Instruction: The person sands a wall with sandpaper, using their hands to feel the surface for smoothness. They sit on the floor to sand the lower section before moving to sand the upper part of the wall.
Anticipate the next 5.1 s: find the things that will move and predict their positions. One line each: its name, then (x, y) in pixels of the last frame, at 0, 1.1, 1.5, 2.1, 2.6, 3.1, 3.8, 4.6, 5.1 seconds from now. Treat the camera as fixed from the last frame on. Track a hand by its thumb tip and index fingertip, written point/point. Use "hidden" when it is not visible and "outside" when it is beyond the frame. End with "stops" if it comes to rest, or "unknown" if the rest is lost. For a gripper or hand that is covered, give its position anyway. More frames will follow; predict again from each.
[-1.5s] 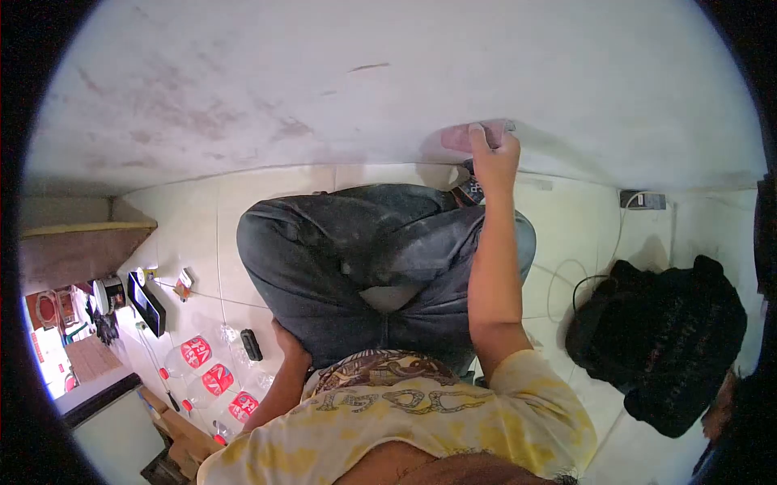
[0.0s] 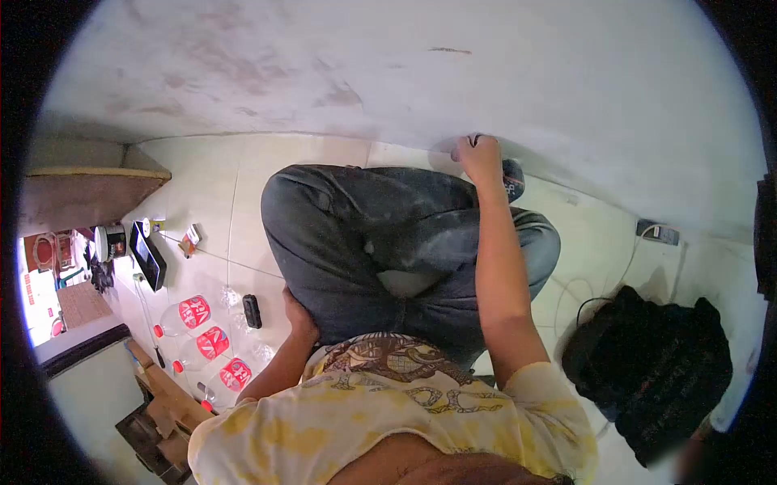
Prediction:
folded reddish sandpaper: (461, 149) (443, 150) (442, 157) (451, 159) (443, 145) (561, 304) (610, 322) (574, 225) (557, 234)
left hand: (284, 283)/(300, 277) (286, 283)/(301, 275) (285, 284)/(302, 279) (286, 286)/(302, 279) (282, 278)/(300, 272) (250, 201)/(275, 192) (299, 297)/(304, 291) (315, 318)/(305, 301) (311, 310)/(306, 302)
right hand: (463, 141)/(466, 148) (444, 145)/(440, 150) (446, 150)/(445, 155) (453, 148)/(455, 153) (445, 144)/(436, 140) (570, 318)/(573, 293) (620, 355)/(626, 318) (585, 241)/(592, 208) (560, 245)/(560, 206)

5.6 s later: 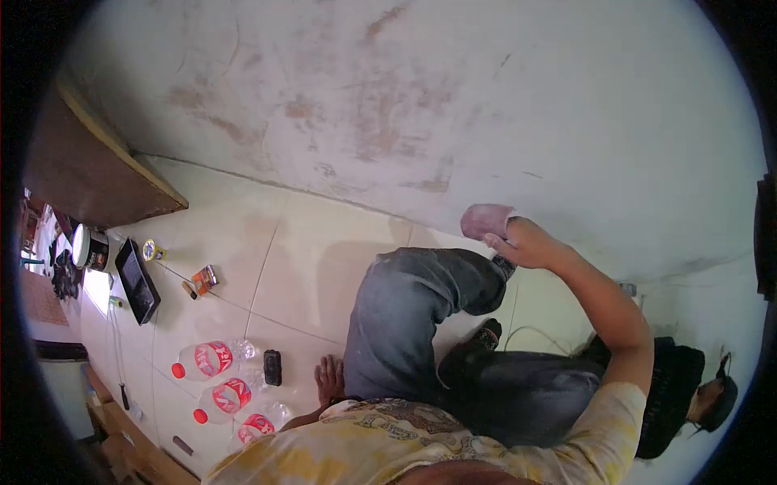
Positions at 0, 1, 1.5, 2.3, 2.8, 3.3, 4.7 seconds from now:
folded reddish sandpaper: (487, 222) (469, 161) (516, 182) (537, 99) (706, 64) (688, 43) (683, 37)
left hand: (339, 375)/(337, 359) (343, 378)/(335, 359) (352, 349)/(339, 339) (221, 239)/(260, 246) unknown
right hand: (489, 240)/(480, 228) (482, 187)/(461, 172) (527, 209)/(509, 191) (530, 129)/(501, 99) (672, 41)/(692, 27) (654, 17)/(671, 2) (669, 45)/(676, 20)

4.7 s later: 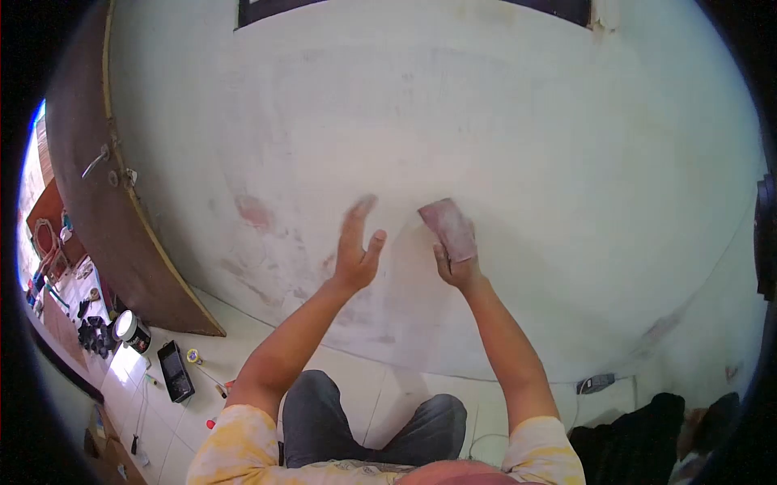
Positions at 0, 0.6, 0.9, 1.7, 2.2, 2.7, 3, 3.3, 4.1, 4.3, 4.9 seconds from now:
folded reddish sandpaper: (448, 229) (466, 231) (524, 76) (564, 64) (565, 65) (565, 82) (573, 96) (531, 52) (452, 63) (508, 20) (423, 38)
left hand: (384, 229)/(370, 197) (393, 200)/(390, 171) (371, 169)/(365, 130) (367, 161)/(361, 123) (363, 156)/(358, 121) (362, 186)/(349, 153) (339, 346)/(327, 326) (325, 372)/(311, 361) (308, 369)/(297, 377) (304, 368)/(295, 376) (307, 367)/(297, 370)
right hand: (435, 245)/(434, 226) (451, 240)/(463, 201) (515, 83)/(517, 43) (551, 61)/(571, 34) (554, 76)/(556, 39) (551, 88)/(561, 55) (559, 100)/(574, 66) (513, 62)/(533, 26) (453, 77)/(447, 37) (478, 41)/(482, 5) (413, 49)/(401, 11)

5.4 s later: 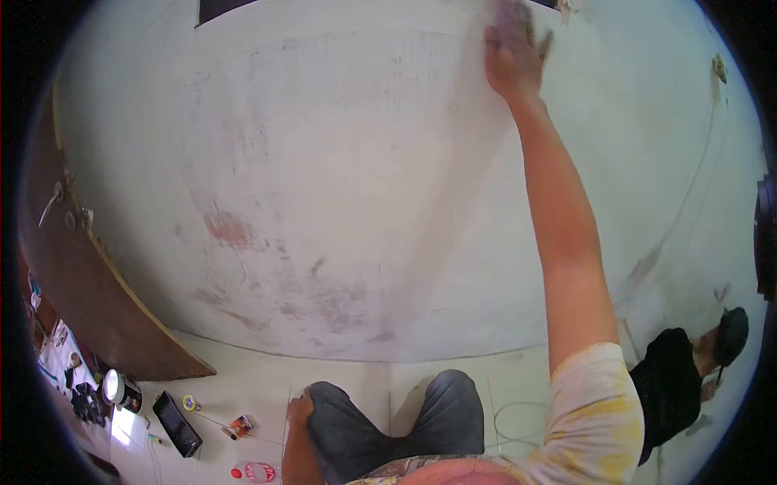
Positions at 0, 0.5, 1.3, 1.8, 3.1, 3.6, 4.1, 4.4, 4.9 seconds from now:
folded reddish sandpaper: (510, 24) (500, 63) (530, 76) (546, 84) (526, 154) (523, 185) (521, 212) (519, 226) (510, 248)
left hand: (305, 390)/(298, 402) (310, 385)/(303, 397) (314, 384)/(306, 394) (313, 385)/(306, 397) (316, 373)/(306, 378) unknown
right hand: (484, 30)/(497, 1) (494, 75)/(493, 41) unknown

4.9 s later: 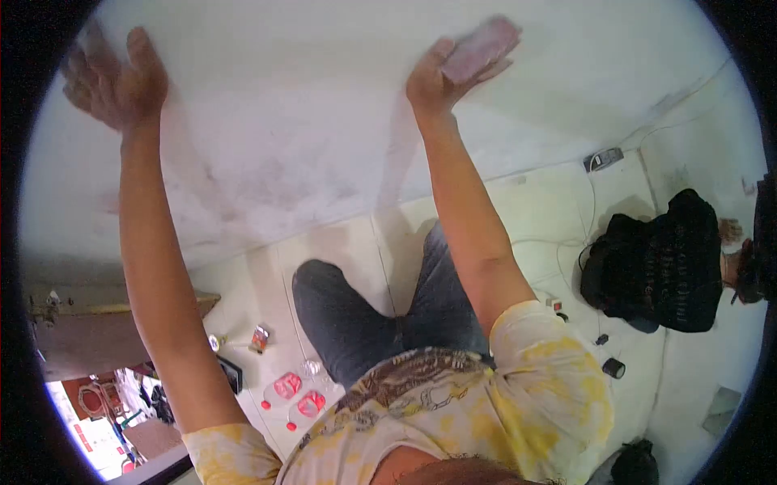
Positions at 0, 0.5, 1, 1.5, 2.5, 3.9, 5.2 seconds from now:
folded reddish sandpaper: (480, 50) (561, 9) hidden hidden hidden hidden hidden
right hand: (439, 46)/(497, 37) outside/(565, 0) unknown

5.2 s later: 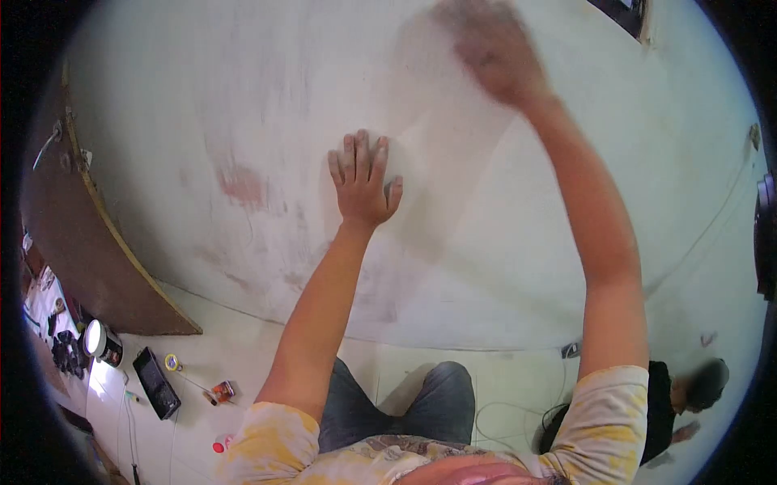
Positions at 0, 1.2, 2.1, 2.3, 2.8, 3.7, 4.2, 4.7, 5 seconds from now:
folded reddish sandpaper: (467, 27) (587, 214) (431, 325) (395, 357) (294, 276) (305, 112) (305, 83) (307, 43) outside
left hand: (397, 175)/(383, 138) (394, 191)/(371, 154) (386, 277)/(362, 256) (377, 356)/(395, 354) (317, 282)/(300, 264) (339, 117)/(300, 93) (322, 74)/(286, 49) (321, 44)/(288, 19) outside
right hand: (465, 41)/(455, 6) (564, 211)/(589, 203) (428, 331)/(430, 314) (396, 362)/(394, 346) (511, 211)/(539, 187) stops

